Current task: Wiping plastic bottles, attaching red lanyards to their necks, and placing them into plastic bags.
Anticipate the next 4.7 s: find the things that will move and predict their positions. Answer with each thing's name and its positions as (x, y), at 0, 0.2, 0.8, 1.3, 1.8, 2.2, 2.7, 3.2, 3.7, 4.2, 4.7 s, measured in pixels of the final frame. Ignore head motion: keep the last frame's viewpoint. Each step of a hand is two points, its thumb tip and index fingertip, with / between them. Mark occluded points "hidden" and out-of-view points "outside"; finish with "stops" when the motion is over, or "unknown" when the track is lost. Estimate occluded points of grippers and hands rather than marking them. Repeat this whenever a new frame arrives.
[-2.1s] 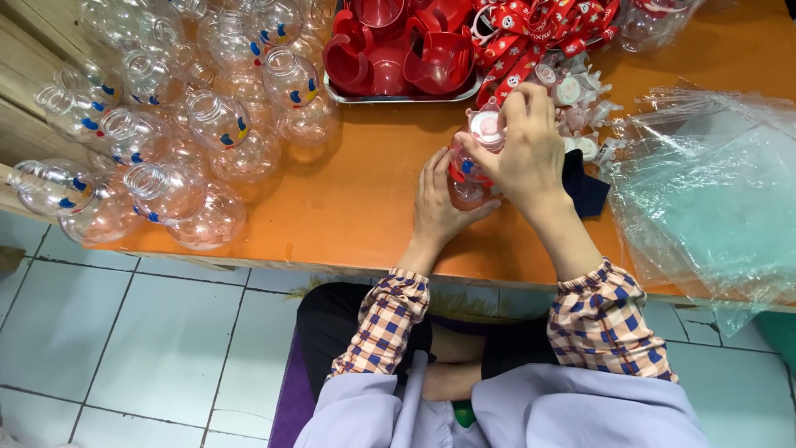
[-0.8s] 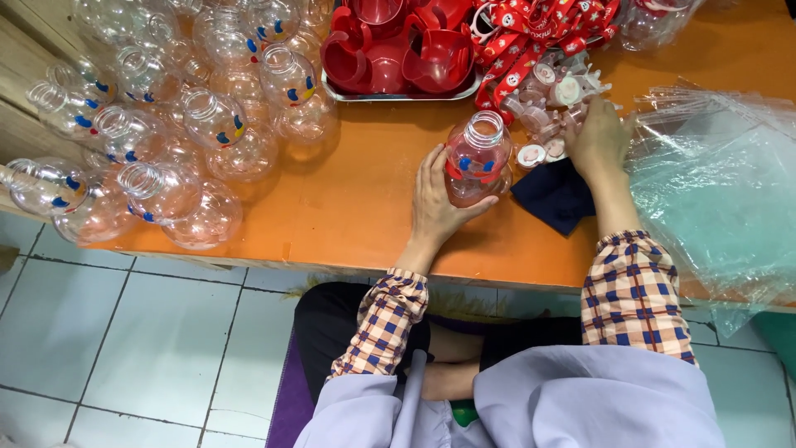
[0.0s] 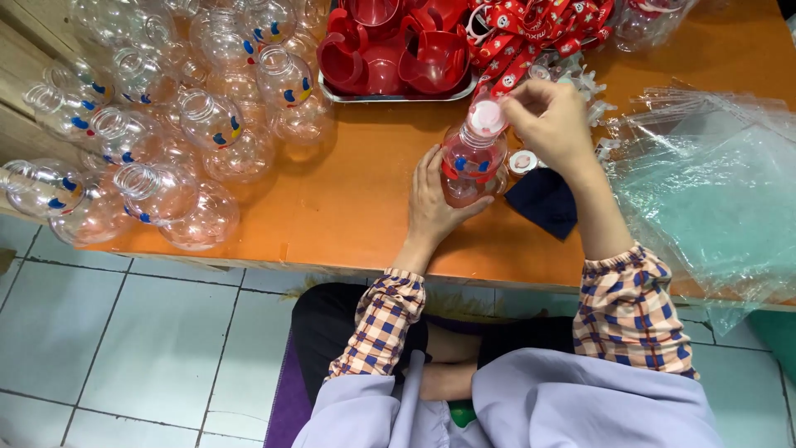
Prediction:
clear snowman bottle: (473, 162) (471, 162) (469, 163) (471, 163) (468, 167) (463, 166) (467, 167) (465, 165) (451, 143) (418, 120) (417, 120)
white and clear crown cap: (486, 117) (483, 121) (479, 121) (483, 120) (479, 124) (480, 123) (479, 122) (479, 123) (456, 100) (419, 73) (416, 73)
left hand: (490, 199)/(442, 149) (489, 199)/(442, 148) (488, 197)/(440, 149) (490, 197)/(442, 148) (492, 203)/(443, 150) (485, 200)/(443, 150) (492, 201)/(442, 150) (486, 202)/(441, 151) (478, 181)/(421, 133) (450, 151)/(389, 109) (444, 150)/(390, 115)
right hand: (502, 100)/(501, 111) (501, 98)/(499, 79) (468, 142)/(496, 120) (459, 139)/(497, 109) (461, 140)/(485, 95) (457, 133)/(498, 107) (462, 147)/(478, 89) (458, 135)/(492, 100) (534, 162)/(536, 157) (534, 161)/(544, 155) (525, 158)/(544, 148)

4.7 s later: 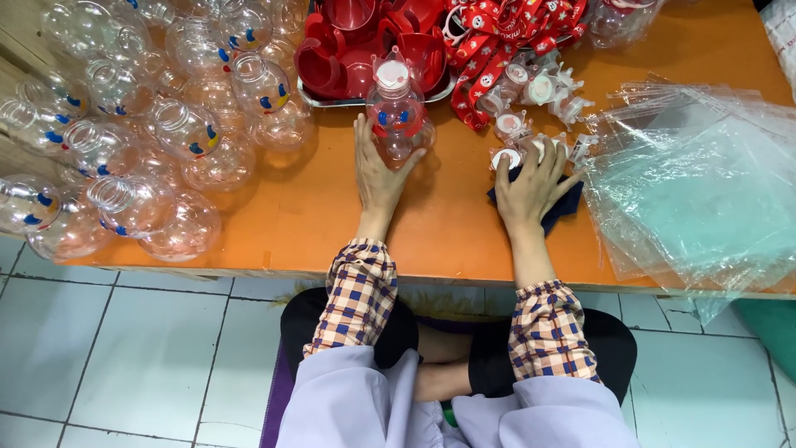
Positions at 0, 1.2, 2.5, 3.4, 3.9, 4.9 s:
red lanyard with pink ring: (473, 90) (499, 92) (522, 30) (472, 161) (495, 166) (460, 186)
left hand: (425, 152)/(370, 119) (459, 189)/(449, 181) (472, 168)/(463, 164) (455, 162)/(456, 158) (469, 221)/(460, 184) (438, 190)/(436, 179)
right hand: (506, 156)/(524, 146) (481, 138)/(481, 131) (527, 34)/(528, 38) (457, 193)/(473, 175) (505, 190)/(502, 188) (485, 192)/(477, 190)

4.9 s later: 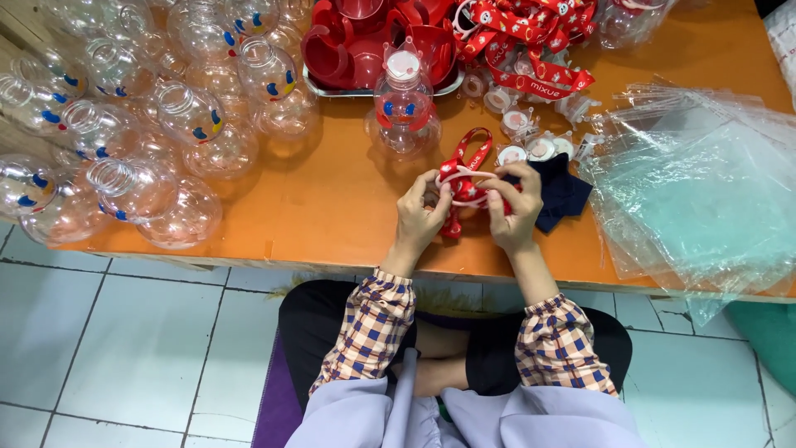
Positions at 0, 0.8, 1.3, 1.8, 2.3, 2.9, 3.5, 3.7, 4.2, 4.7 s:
red lanyard with pink ring: (466, 182) (477, 178) (479, 173) (473, 176) (463, 185) (458, 184) (443, 188) (447, 186) (451, 183) (472, 188)
left hand: (444, 186)/(442, 174) (478, 213)/(468, 194) (458, 191)/(461, 180) (454, 188)/(448, 181) (439, 182)/(439, 177) (436, 180)/(433, 177) (416, 174)/(411, 174) (427, 175)/(420, 175) (427, 179)/(419, 178) (435, 189)/(422, 180)
right hand: (492, 189)/(483, 186) (491, 171)/(494, 171) (479, 188)/(474, 167) (483, 185)/(489, 172) (475, 199)/(488, 205) (476, 200)/(475, 179) (452, 209)/(467, 205) (456, 214)/(467, 197) (490, 182)/(489, 178) (541, 189)/(561, 189)

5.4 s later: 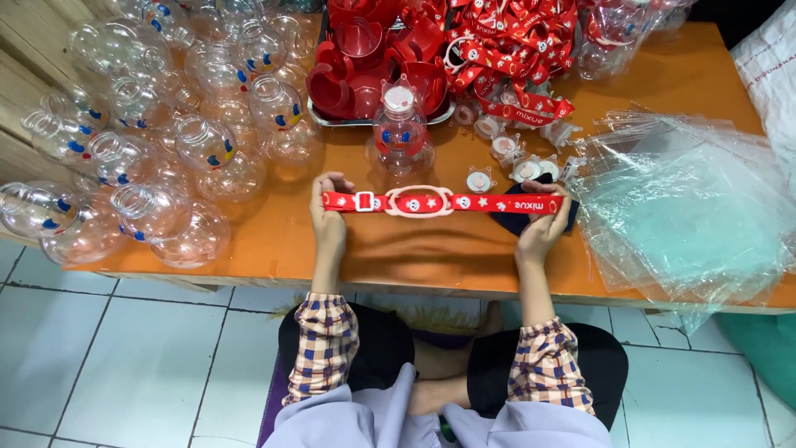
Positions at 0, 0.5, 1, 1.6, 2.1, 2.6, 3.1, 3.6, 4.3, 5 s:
red lanyard with pink ring: (435, 202) (446, 207) (451, 215) (451, 218) (454, 208) (441, 218) (444, 222) (448, 222) (432, 229) (423, 223)
left hand: (323, 182)/(341, 178) (348, 193)/(353, 192) (373, 201)/(356, 195) (364, 219)/(365, 201) (354, 213)/(356, 197) (395, 224)/(381, 188) (404, 228)/(399, 204) (394, 223)/(392, 211) (377, 208)/(374, 200) (357, 203)/(359, 198)
right hand: (561, 200)/(545, 192) (565, 202)/(562, 191) (563, 207)/(561, 194) (551, 216)/(545, 201) (565, 212)/(562, 198) (484, 234)/(484, 209) (457, 235)/(464, 214) (503, 229)/(502, 221) (453, 243)/(465, 223) (471, 247)/(485, 215)

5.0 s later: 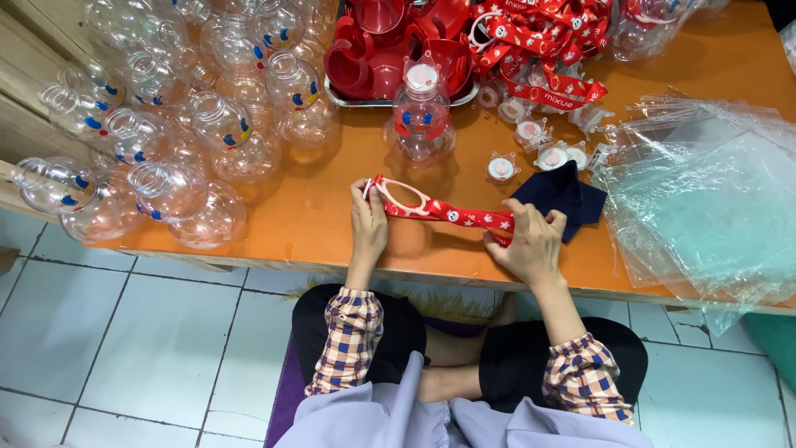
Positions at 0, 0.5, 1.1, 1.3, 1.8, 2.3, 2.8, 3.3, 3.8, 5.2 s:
red lanyard with pink ring: (440, 210) (445, 221) (458, 212) (471, 213) (471, 214) (465, 213) (462, 212) (479, 211) (483, 221) (464, 223)
left hand: (372, 189)/(374, 183) (373, 189)/(374, 185) (387, 204)/(380, 187) (389, 208)/(386, 190) (373, 198)/(373, 181) (364, 191)/(365, 179) (365, 193)/(367, 181) (374, 192)/(383, 180) (431, 233)/(438, 201) (479, 234)/(471, 202)
right hand: (489, 237)/(505, 204) (486, 244)/(495, 237) (546, 225)/(538, 219) (574, 215)/(555, 220) (577, 213)/(588, 205) (568, 213)/(574, 200) (559, 222)/(563, 206) (588, 212)/(581, 204) (554, 221)/(559, 205) (505, 239)/(511, 220)

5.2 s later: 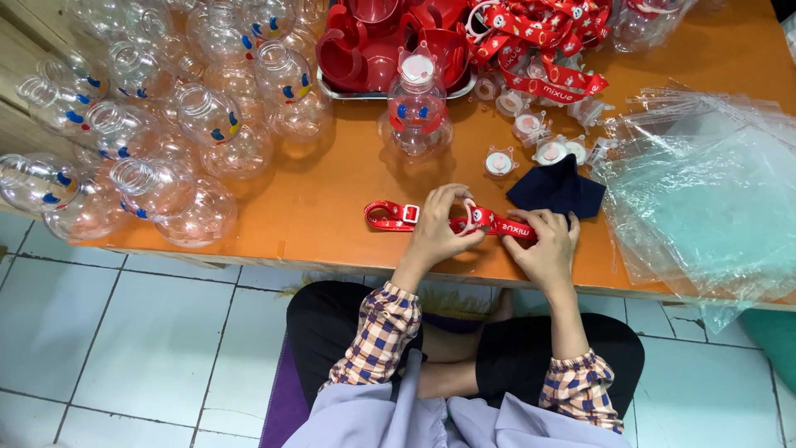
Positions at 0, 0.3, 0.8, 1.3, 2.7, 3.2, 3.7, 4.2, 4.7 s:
red lanyard with pink ring: (463, 220) (460, 218) (466, 220) (461, 219) (467, 222) (473, 223) (491, 200) (473, 183) (463, 187)
left hand: (478, 232)/(469, 200) (472, 223)/(463, 199) (467, 225)/(458, 204) (459, 216)/(454, 201) (472, 236)/(468, 204) (493, 248)/(470, 183) (439, 184)/(435, 170) (363, 186)/(362, 182) (377, 192)/(372, 184)
right hand: (504, 237)/(510, 217) (525, 233)/(528, 219) (553, 239)/(573, 201) (522, 247)/(530, 224) (476, 250)/(479, 184) (478, 221)/(479, 200) (511, 183)/(522, 175) (555, 191)/(549, 164) (530, 197)/(533, 193)

